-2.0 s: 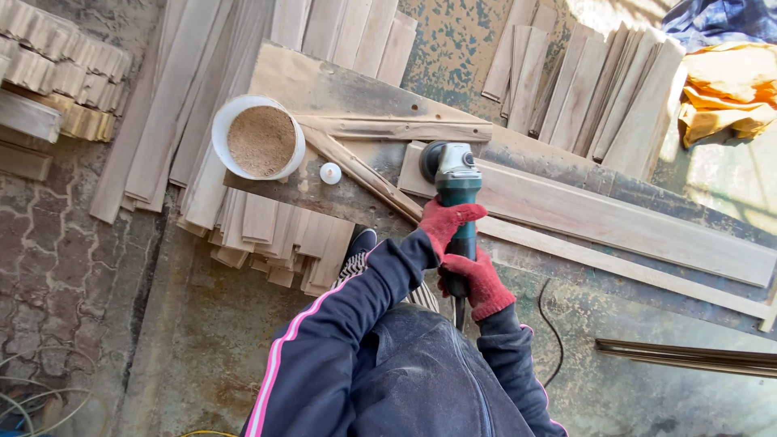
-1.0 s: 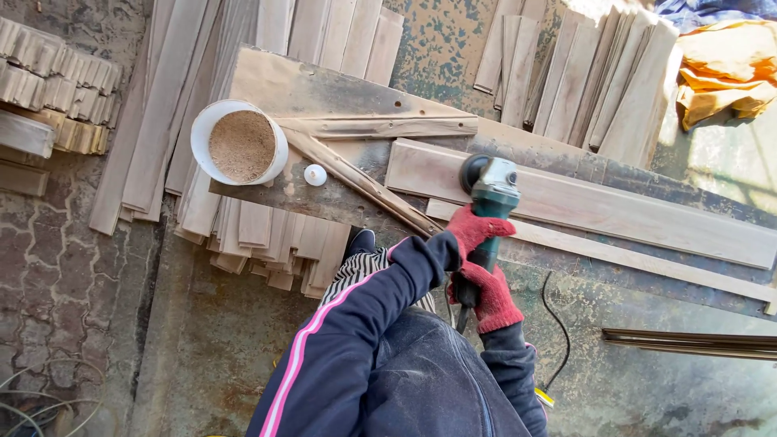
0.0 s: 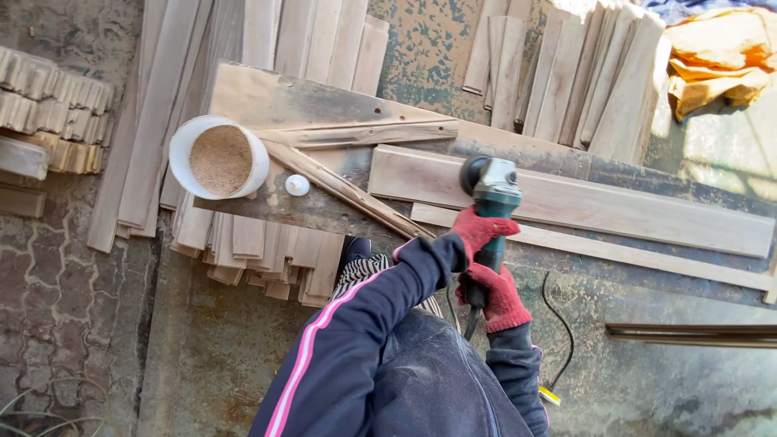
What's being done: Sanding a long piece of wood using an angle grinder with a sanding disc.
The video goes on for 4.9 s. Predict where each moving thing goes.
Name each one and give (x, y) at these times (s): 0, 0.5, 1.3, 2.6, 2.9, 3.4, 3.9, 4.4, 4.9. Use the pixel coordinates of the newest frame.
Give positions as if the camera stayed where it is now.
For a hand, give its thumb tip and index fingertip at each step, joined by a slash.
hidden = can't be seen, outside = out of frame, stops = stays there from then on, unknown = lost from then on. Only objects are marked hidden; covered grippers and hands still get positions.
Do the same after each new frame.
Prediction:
teal and silver angle grinder: (489, 216) (486, 230) (443, 227) (450, 208) (393, 195) (464, 208) (423, 211) (409, 206) (516, 236)
left hand: (520, 230)/(502, 214) (512, 250)/(494, 232) (472, 243)/(452, 227) (481, 218)/(461, 204) (419, 199)/(405, 193) (493, 218)/(473, 205) (447, 217)/(432, 209) (432, 212)/(417, 206) (547, 255)/(521, 237)
right hand: (466, 268)/(473, 265) (456, 286)/(464, 281) (420, 291)/(433, 284) (428, 269)/(439, 260) (388, 259)/(397, 250) (441, 265)/(448, 258) (410, 271)/(419, 264) (399, 269)/(409, 261) (488, 283)/(492, 278)

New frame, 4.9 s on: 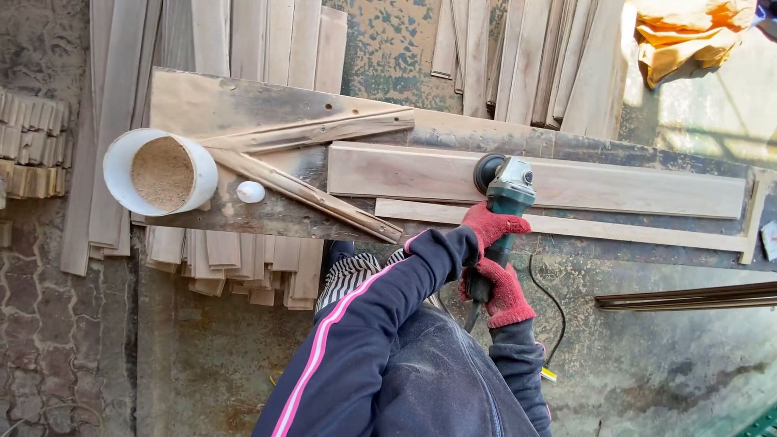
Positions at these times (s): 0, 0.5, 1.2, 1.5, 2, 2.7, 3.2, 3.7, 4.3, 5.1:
teal and silver angle grinder: (501, 214) (398, 206) (486, 228) (452, 229) (362, 222) (529, 224) (452, 205) (467, 207) (423, 216) (491, 204)
left hand: (533, 231)/(509, 214) (426, 213)/(410, 203) (515, 250)/(492, 229) (484, 243)/(461, 224) (393, 223)/(377, 221) (549, 239)/(526, 223) (473, 209)/(461, 203) (492, 212)/(476, 209) (442, 212)/(419, 210) (514, 214)/(503, 209)
right hand: (475, 263)/(479, 258) (392, 270)/(402, 264) (455, 285)/(458, 277) (433, 297)/(439, 282) (365, 290)/(379, 271) (515, 263)/(514, 266) (452, 252)/(457, 248) (467, 257)/(472, 253) (432, 267)/(436, 250) (487, 251)/(488, 245)

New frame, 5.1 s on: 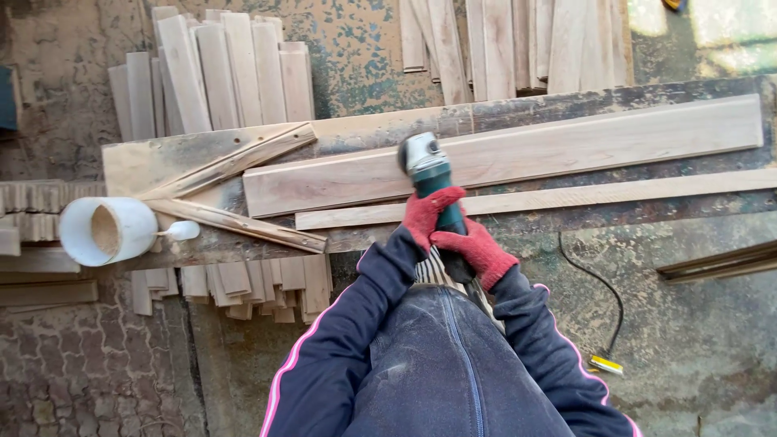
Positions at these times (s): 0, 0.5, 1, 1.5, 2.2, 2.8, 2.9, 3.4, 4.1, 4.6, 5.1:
teal and silver angle grinder: (435, 189) (386, 198) (510, 185) (382, 192) (509, 195) (397, 214) (378, 217) (468, 202) (372, 215) (499, 197) (455, 184)
left hand: (457, 196)/(454, 192) (403, 194)/(396, 197) (512, 224)/(527, 188) (396, 183)/(391, 189) (525, 192)/(522, 194) (420, 250)/(419, 210) (403, 216)/(389, 208) (491, 213)/(486, 199) (406, 209)/(384, 209) (523, 203)/(512, 196) (478, 188)/(469, 184)
right hand: (435, 238)/(445, 231) (391, 245)/(399, 228) (493, 225)/(502, 226) (380, 236)/(390, 221) (488, 238)/(496, 239) (399, 261)/(411, 250) (378, 267)/(392, 253) (451, 247)/(461, 246) (371, 263)/(385, 248) (492, 239)/(500, 239) (455, 234)/(464, 226)

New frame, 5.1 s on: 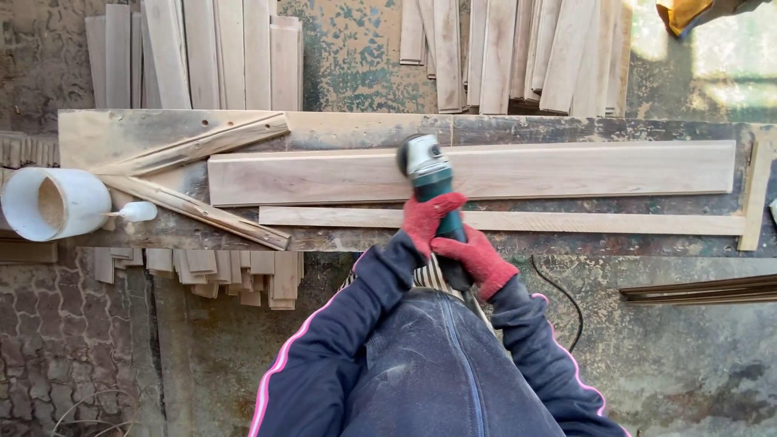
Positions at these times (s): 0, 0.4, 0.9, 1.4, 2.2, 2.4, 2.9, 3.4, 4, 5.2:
teal and silver angle grinder: (436, 194) (425, 200) (481, 213) (342, 198) (493, 189) (530, 203) (447, 194) (321, 203) (436, 183) (338, 213)
left hand: (458, 201)/(451, 195) (448, 204)/(435, 195) (509, 220)/(492, 204) (365, 193)/(357, 191) (518, 197)/(502, 181) (562, 211)/(535, 198) (475, 199)/(460, 185) (342, 194)/(339, 195) (459, 187)/(453, 181) (358, 204)/(350, 199)
right hand: (429, 246)/(441, 238) (421, 247)/(432, 238) (464, 263)/(474, 259) (338, 247)/(356, 236) (473, 241)/(484, 239) (508, 247)/(515, 248) (437, 247)/(449, 243) (319, 255)/(336, 239) (437, 227)/(448, 228) (334, 268)/(347, 247)

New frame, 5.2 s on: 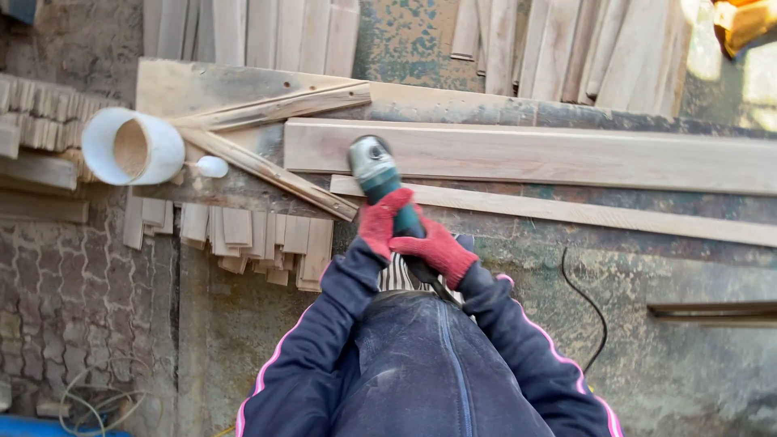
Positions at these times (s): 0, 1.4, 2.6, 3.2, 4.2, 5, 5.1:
teal and silver angle grinder: (387, 194) (450, 195) (431, 199) (563, 215) (408, 160) (419, 170) (401, 169)
left hand: (409, 187)/(395, 182) (478, 198)/(460, 190) (456, 196)/(439, 190) (544, 210)/(572, 216) (433, 155)/(415, 157) (443, 168)/(432, 169) (426, 163)/(418, 168)
right hand: (385, 252)/(396, 231) (447, 250)/(458, 240) (434, 252)/(447, 241) (550, 264)/(554, 267) (412, 202)/(426, 197) (416, 215)/(428, 208) (403, 214)/(415, 206)

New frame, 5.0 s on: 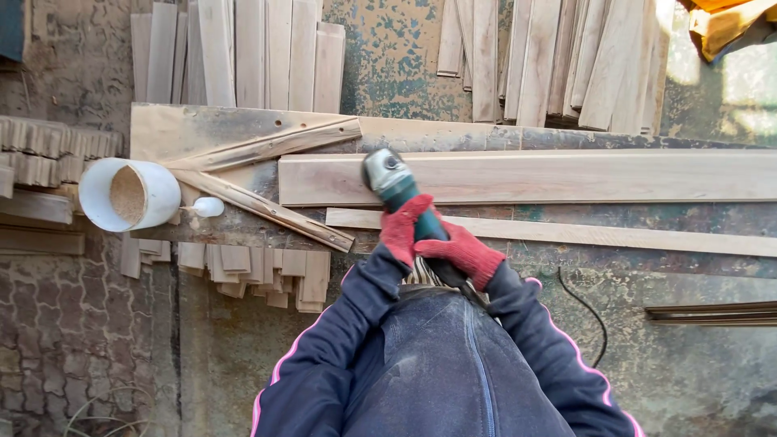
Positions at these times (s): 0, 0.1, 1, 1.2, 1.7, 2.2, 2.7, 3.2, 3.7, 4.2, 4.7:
teal and silver angle grinder: (406, 202) (388, 202) (555, 218) (526, 214) (403, 189) (464, 194) (558, 223) (429, 211) (347, 199) (486, 198) (550, 224)
left hand: (430, 197)/(418, 197) (413, 193)/(405, 197) (579, 227)/(557, 209) (550, 221)/(527, 207) (429, 181)/(412, 179) (489, 194)/(470, 182) (588, 231)/(563, 215) (454, 211)/(441, 206) (368, 189)/(360, 191) (516, 203)/(500, 191) (583, 238)/(558, 220)
right hand: (406, 250)/(418, 239) (392, 251)/(404, 239) (542, 260)/(545, 262) (515, 260)/(521, 262) (414, 232)/(425, 225) (468, 240)/(476, 236) (546, 270)/(551, 273) (436, 259)/(446, 249) (352, 242)/(367, 232) (473, 250)/(482, 248) (540, 261)/(541, 263)

